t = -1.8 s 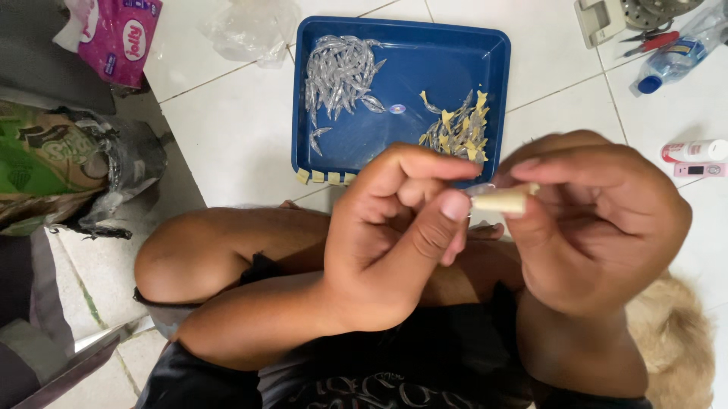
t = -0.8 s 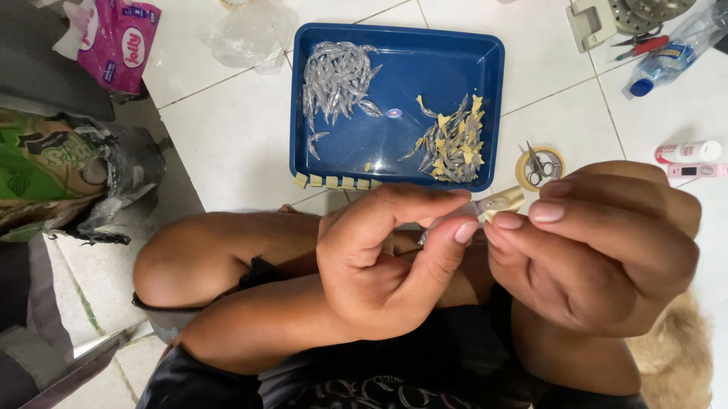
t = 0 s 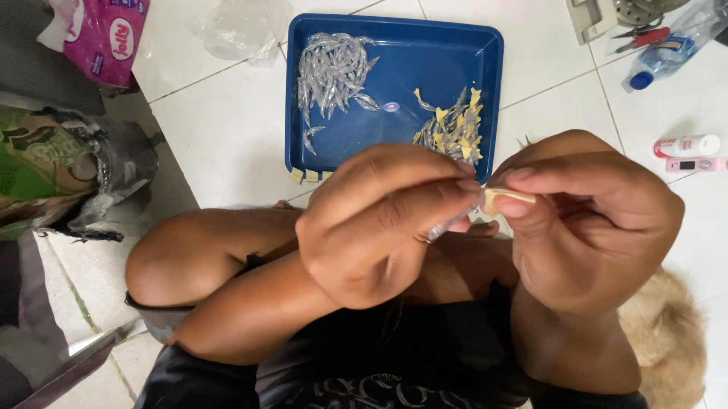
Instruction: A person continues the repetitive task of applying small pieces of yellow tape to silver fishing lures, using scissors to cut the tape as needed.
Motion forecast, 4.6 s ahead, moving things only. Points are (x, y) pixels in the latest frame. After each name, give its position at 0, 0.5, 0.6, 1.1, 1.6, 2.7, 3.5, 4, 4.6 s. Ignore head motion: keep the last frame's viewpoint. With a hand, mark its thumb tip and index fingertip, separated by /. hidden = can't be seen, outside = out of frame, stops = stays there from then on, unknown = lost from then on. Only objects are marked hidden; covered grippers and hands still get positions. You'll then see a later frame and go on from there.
silver fishing lure: (457, 217) (442, 209) (446, 217) (452, 226) (454, 236) (487, 229) (490, 228) (490, 218) (493, 213)
piece of yellow tape: (505, 199) (520, 204) (514, 204) (513, 208) (515, 207) (510, 223) (508, 204) (503, 191) (506, 189)
left hand: (442, 205)/(471, 189) (397, 186)/(456, 183) (410, 197)/(460, 193) (442, 220)/(466, 200) (456, 223)/(468, 209) (485, 247)/(479, 224) (488, 247)/(482, 226) (488, 235)/(483, 220) (479, 234)/(486, 222)
right hand: (501, 187)/(517, 176) (512, 205)/(541, 192) (501, 208)/(529, 186) (500, 204)/(530, 190) (493, 201)/(523, 191) (510, 233)/(542, 214) (522, 230)/(530, 219) (528, 202)/(534, 207) (518, 199)/(532, 196)

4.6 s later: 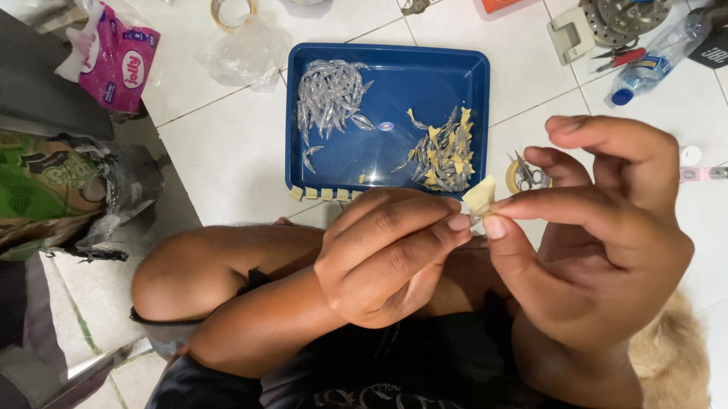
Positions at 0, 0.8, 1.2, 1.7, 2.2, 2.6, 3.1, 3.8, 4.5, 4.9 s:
silver fishing lure: (468, 216) (459, 205) (457, 202) (442, 187) (441, 185) (450, 206) (442, 210) (441, 209) (439, 209) (453, 223)
piece of yellow tape: (480, 195) (479, 189) (477, 186) (462, 175) (465, 173) (481, 200) (466, 205) (469, 213) (468, 202) (481, 211)
left hand: (456, 235)/(462, 225) (447, 240)/(461, 215) (458, 266)/(458, 213) (430, 201)/(443, 204) (421, 198)/(444, 199) (437, 227)/(444, 211) (444, 237)/(445, 222) (430, 278)/(438, 228) (409, 212)/(435, 211) (439, 236)/(447, 232)
right hand: (492, 204)/(505, 202) (496, 187)/(496, 196) (497, 189)/(485, 195) (516, 184)/(496, 142) (474, 186)/(466, 181) (480, 202)/(477, 180) (496, 212)/(474, 209) (489, 201)/(473, 219) (468, 243)/(474, 219) (468, 216)/(458, 210)

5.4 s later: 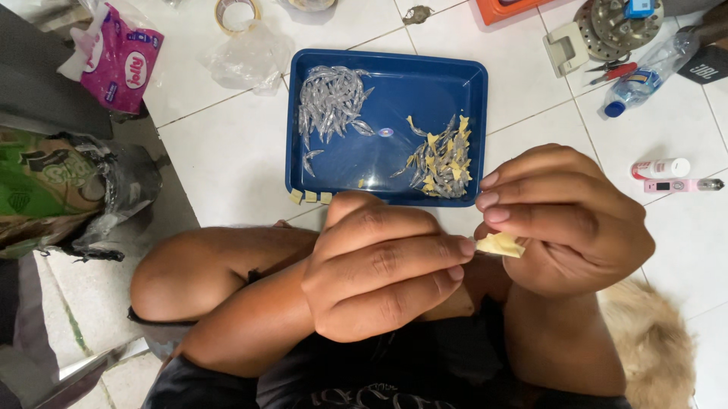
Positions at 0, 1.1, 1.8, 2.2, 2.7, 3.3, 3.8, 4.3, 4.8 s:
silver fishing lure: (470, 244) (465, 256) (446, 156) (464, 127) hidden hidden hidden hidden hidden
piece of yellow tape: (499, 244) (498, 252) (491, 160) hidden hidden hidden hidden hidden hidden
silver fishing lure: (307, 166) (307, 166) (307, 166) (307, 166) hidden hidden (347, 127) (383, 129) (412, 153)
piece of yellow tape: hidden hidden hidden (368, 201) (368, 201) (368, 201) (365, 198) (431, 138) (458, 154)
left hand: (464, 282)/(455, 274) (442, 277)/(438, 281) (433, 183)/(421, 121) (311, 126)/(305, 116) (302, 159)/(304, 151) (323, 149)/(340, 139) (356, 120)/(353, 115) (385, 140)/(389, 122) (412, 170)/(415, 144)
right hand: (479, 227)/(491, 213) (473, 232)/(485, 231) (468, 159)/(476, 157) (474, 133)/(472, 133) (486, 170)/(472, 161) (373, 194)/(369, 182) (379, 203)/(374, 211) (425, 141)/(433, 109) (456, 152)/(470, 134)

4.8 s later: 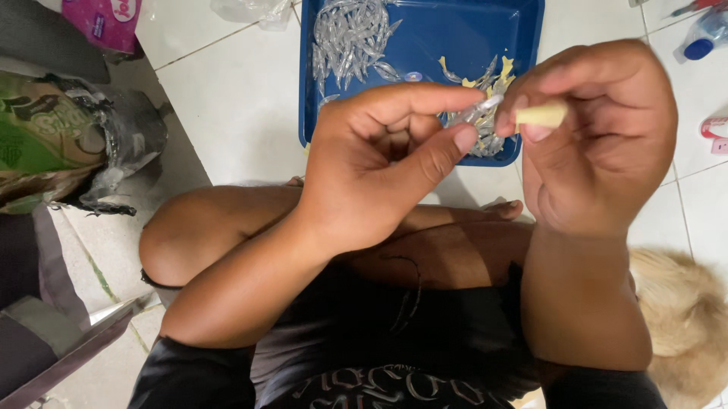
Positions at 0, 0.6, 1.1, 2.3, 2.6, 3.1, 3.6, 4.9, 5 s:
silver fishing lure: (475, 112) (468, 138) (467, 146) (484, 184) (498, 179) (477, 191) (474, 189) (487, 227) (488, 229)
piece of yellow tape: (540, 115) (519, 128) (512, 137) (522, 157) (518, 158) (530, 155) (519, 176) (543, 223) (542, 217)
left hand: (469, 135)/(478, 99) (476, 158)/(478, 129) (478, 165)/(477, 135) (487, 188)/(488, 170) (490, 184)/(485, 178) (486, 189)/(484, 171) (485, 188)/(485, 163) (498, 227)/(484, 193) (504, 229)/(486, 194)
right hand: (536, 111)/(556, 85) (514, 121)/(520, 111) (509, 131)/(514, 114) (541, 168)/(551, 166) (548, 168)/(548, 165) (545, 178)/(551, 164) (514, 163)/(530, 179) (558, 190)/(582, 211) (557, 194)/(583, 203)

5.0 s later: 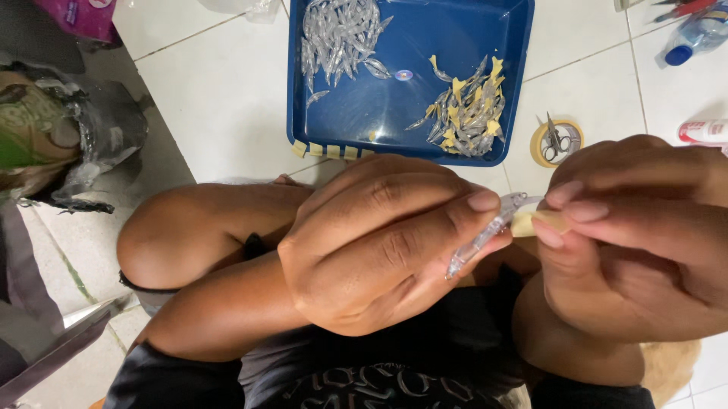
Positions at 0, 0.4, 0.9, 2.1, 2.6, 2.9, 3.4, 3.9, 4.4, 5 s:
silver fishing lure: (483, 235) (490, 239) (494, 240) (482, 229) (465, 216) (457, 201) (457, 185) (456, 178) (448, 182) (439, 183)
piece of yellow tape: (537, 223) (537, 217) (534, 220) (537, 180) (519, 178) (519, 173) (523, 171) (521, 176) (517, 184) (513, 186)
left hand: (502, 236)/(485, 200) (511, 233)/(493, 212) (505, 238)/(502, 220) (499, 226)/(482, 201) (481, 205)/(455, 190) (486, 214)/(458, 176) (478, 204)/(458, 176) (475, 194)/(451, 174) (471, 205)/(449, 190) (459, 184)/(443, 198)
right hand: (552, 199)/(577, 209) (550, 181)/(573, 206) (549, 191)/(572, 204) (520, 177)/(581, 127) (501, 193)/(555, 153) (499, 190)/(559, 150) (516, 181)/(579, 147) (519, 186)/(573, 147) (513, 195)/(564, 153) (511, 199)/(551, 160)

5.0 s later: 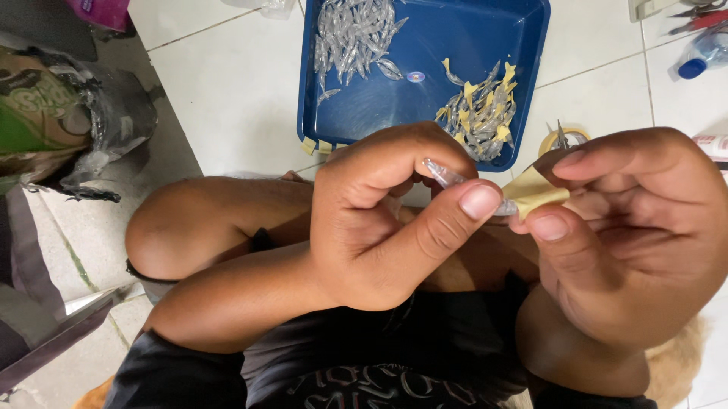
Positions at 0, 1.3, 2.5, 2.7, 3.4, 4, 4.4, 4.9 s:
silver fishing lure: (466, 186) (499, 213) (471, 195) (468, 189) (457, 174) (462, 140) (483, 149) (487, 156)
piece of yellow tape: (533, 192) (542, 187) (527, 178) (526, 179) (524, 174) (518, 153) (529, 149) (513, 137)
left hand: (488, 189)/(468, 201) (520, 233)/(482, 205) (492, 211)/(480, 186) (489, 200)/(476, 185) (484, 177)/(471, 187) (454, 114)/(455, 168) (470, 138)/(481, 96) (477, 164)/(487, 147)
right hand: (532, 206)/(573, 168) (533, 199)/(584, 170) (519, 185)/(581, 168) (518, 182)/(580, 168) (520, 180)/(577, 165) (512, 165)/(529, 122) (515, 157)/(540, 113) (547, 160)/(559, 115)

